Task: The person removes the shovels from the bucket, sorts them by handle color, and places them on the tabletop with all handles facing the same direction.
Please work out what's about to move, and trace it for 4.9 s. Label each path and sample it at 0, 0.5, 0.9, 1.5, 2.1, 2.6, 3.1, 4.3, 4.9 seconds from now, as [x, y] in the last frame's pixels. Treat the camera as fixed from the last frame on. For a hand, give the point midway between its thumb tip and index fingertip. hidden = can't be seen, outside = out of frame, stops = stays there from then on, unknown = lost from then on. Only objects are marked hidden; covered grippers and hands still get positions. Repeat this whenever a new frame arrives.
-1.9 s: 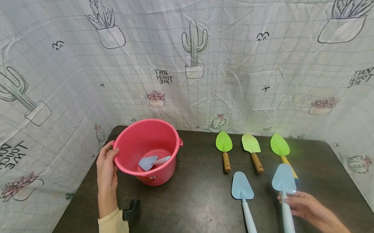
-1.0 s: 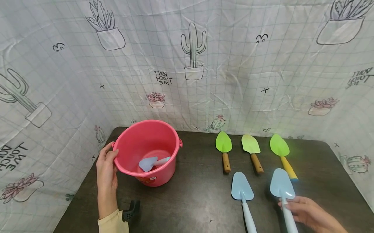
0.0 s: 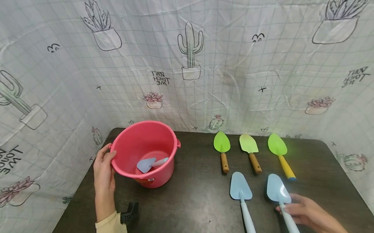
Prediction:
light blue shovel: [281, 201] [279, 204] [278, 204] [276, 205] [274, 199] stops
right hand: [289, 199] [288, 199] [289, 203] [290, 206] [291, 197] [274, 174] [245, 155] [210, 132] [192, 132]

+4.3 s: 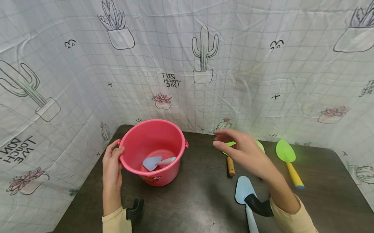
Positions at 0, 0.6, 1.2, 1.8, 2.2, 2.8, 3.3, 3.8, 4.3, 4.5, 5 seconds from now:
right hand: [219, 138] [200, 137] [184, 141] [174, 147] [169, 149] [161, 154] [158, 154] [159, 158] [165, 162] [165, 164] [167, 165]

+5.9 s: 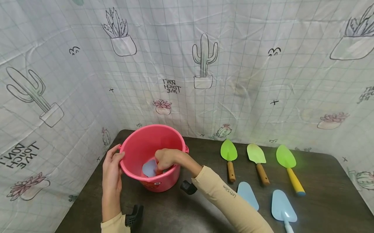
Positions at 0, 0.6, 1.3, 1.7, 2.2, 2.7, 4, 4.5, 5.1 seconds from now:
light blue shovel: [154, 168] [152, 165] [152, 163] [151, 161] [151, 158] [150, 156] [150, 148] [153, 139] [166, 132]
right hand: [167, 171] [164, 166] [160, 162] [160, 158] [161, 154] [162, 152] [167, 144] [171, 144] [178, 141]

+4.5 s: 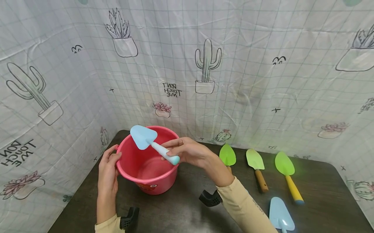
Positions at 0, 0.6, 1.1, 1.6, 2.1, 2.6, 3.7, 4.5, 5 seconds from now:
light blue shovel: [153, 144] [166, 137] [175, 137] [185, 137] [198, 137] [211, 135] [233, 147] [244, 156] [254, 161]
right hand: [170, 149] [178, 146] [186, 142] [195, 142] [207, 140] [219, 141] [241, 152] [253, 161] [262, 165]

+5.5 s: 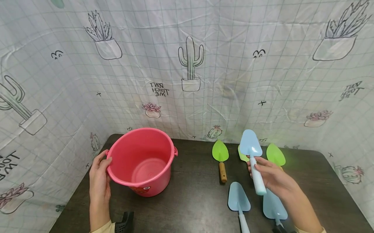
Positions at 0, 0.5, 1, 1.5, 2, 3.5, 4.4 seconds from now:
light blue shovel: [252, 157] [260, 161] [271, 167] [277, 172] [283, 175] [307, 190] [314, 204]
right hand: [258, 160] [265, 165] [275, 170] [281, 174] [288, 176] [311, 190] [314, 204]

